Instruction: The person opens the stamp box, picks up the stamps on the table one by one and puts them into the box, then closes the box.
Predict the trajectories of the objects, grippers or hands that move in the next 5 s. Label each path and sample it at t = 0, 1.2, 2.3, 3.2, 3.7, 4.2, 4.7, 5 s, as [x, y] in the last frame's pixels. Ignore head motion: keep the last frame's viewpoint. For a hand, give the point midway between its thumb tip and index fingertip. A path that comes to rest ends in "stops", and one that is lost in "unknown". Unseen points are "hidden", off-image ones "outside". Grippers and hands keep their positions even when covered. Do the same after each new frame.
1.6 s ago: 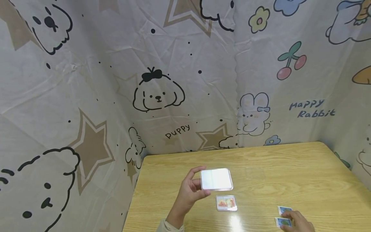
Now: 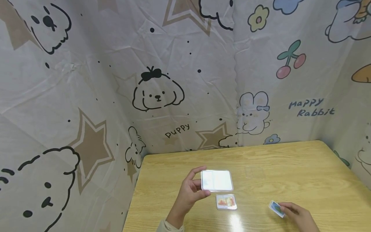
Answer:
white stamp box base: [217, 180] [218, 182] [221, 185] stops
blue and green stamp: [277, 209] [258, 182] [232, 177] [222, 181] [220, 180] [220, 183] stops
right hand: [276, 203] [259, 176] [235, 170] [223, 172] [222, 173] [223, 179] [226, 181] [224, 185]

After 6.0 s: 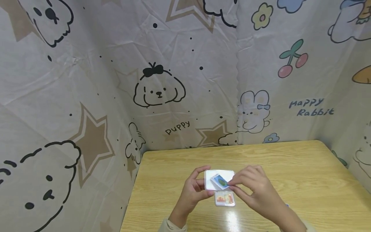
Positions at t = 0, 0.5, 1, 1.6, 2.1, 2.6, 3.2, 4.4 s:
blue and green stamp: [220, 182] [214, 179] stops
right hand: [227, 185] [218, 187] [215, 186] [214, 179] [217, 179] [238, 168] [272, 164] [281, 191]

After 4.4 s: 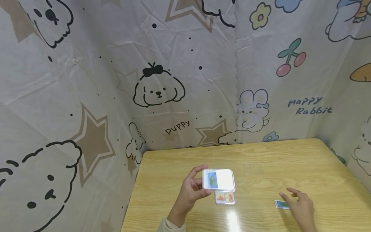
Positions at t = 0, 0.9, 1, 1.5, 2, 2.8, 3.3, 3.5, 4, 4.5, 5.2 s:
blue and green stamp: [282, 204] [282, 205] [283, 205] [283, 204] [283, 206] [283, 205] [284, 203] [282, 200] [273, 186] [259, 177] [243, 180]
right hand: [281, 189] [283, 201] [283, 202] [281, 201] [279, 201] [278, 201] [281, 200] [277, 196] [269, 182] [257, 174] [243, 172]

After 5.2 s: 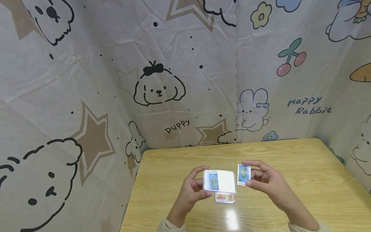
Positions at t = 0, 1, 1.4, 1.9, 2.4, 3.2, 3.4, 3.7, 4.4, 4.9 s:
white stamp box base: [220, 181] [218, 181] [218, 181] [218, 181] [217, 181] [215, 179] [214, 178] [213, 178] stops
blue and green stamp: [213, 180] [213, 180] [212, 181] [212, 181] [211, 180] [209, 178] [208, 178] stops
blue and green stamp: [244, 175] [228, 180] [226, 180] [226, 180] [223, 180] [220, 177] [220, 177] [218, 176] stops
left hand: [209, 177] [208, 177] [208, 177] [208, 177] [207, 177] [205, 175] [204, 175] [203, 174] stops
right hand: [243, 171] [229, 174] [223, 176] [226, 176] [242, 166] [265, 160] [263, 161] [261, 160] [258, 160] [258, 168]

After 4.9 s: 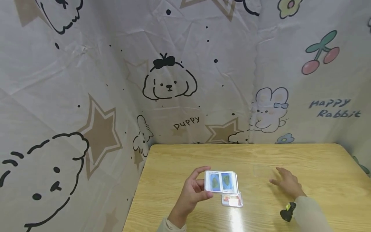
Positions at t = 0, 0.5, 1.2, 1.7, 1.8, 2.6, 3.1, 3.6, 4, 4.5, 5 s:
blue and green stamp: [227, 182] [225, 179] [224, 177] [222, 175] [222, 175] [222, 177] [223, 179] [223, 180] [225, 181] [228, 184] [231, 185]
clear plastic box lid: [264, 171] [264, 171] [264, 171] [262, 171] [262, 171] [261, 173] [259, 168] [259, 164] [255, 163] [237, 182] [225, 186]
right hand: [270, 172] [267, 171] [266, 172] [265, 170] [265, 170] [262, 173] [261, 167] [260, 164] [259, 164] [243, 180] [232, 185]

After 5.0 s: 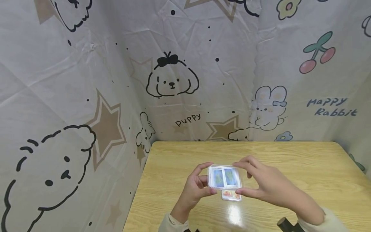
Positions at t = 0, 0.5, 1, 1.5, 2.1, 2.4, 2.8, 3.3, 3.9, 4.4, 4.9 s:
white stamp box base: [224, 177] [225, 178] [225, 178] [225, 179] [227, 179] [227, 178] [228, 179] [233, 184] [232, 197] [232, 207] [232, 211]
blue and green stamp: [218, 177] [219, 178] [219, 178] [219, 179] [220, 178] [220, 178] [221, 179] [227, 183] [226, 196] [227, 206] [228, 211]
blue and green stamp: [231, 177] [232, 178] [232, 178] [232, 179] [233, 178] [233, 178] [234, 178] [238, 183] [237, 196] [237, 206] [236, 210]
clear plastic box lid: [225, 177] [225, 177] [226, 178] [226, 179] [227, 178] [227, 178] [228, 179] [233, 183] [232, 196] [232, 206] [232, 210]
left hand: [213, 174] [214, 176] [215, 175] [214, 175] [215, 175] [214, 176] [215, 175] [221, 181] [222, 193] [223, 204] [223, 208]
right hand: [232, 176] [230, 177] [231, 177] [231, 178] [231, 177] [232, 177] [234, 177] [238, 183] [237, 195] [238, 204] [237, 209]

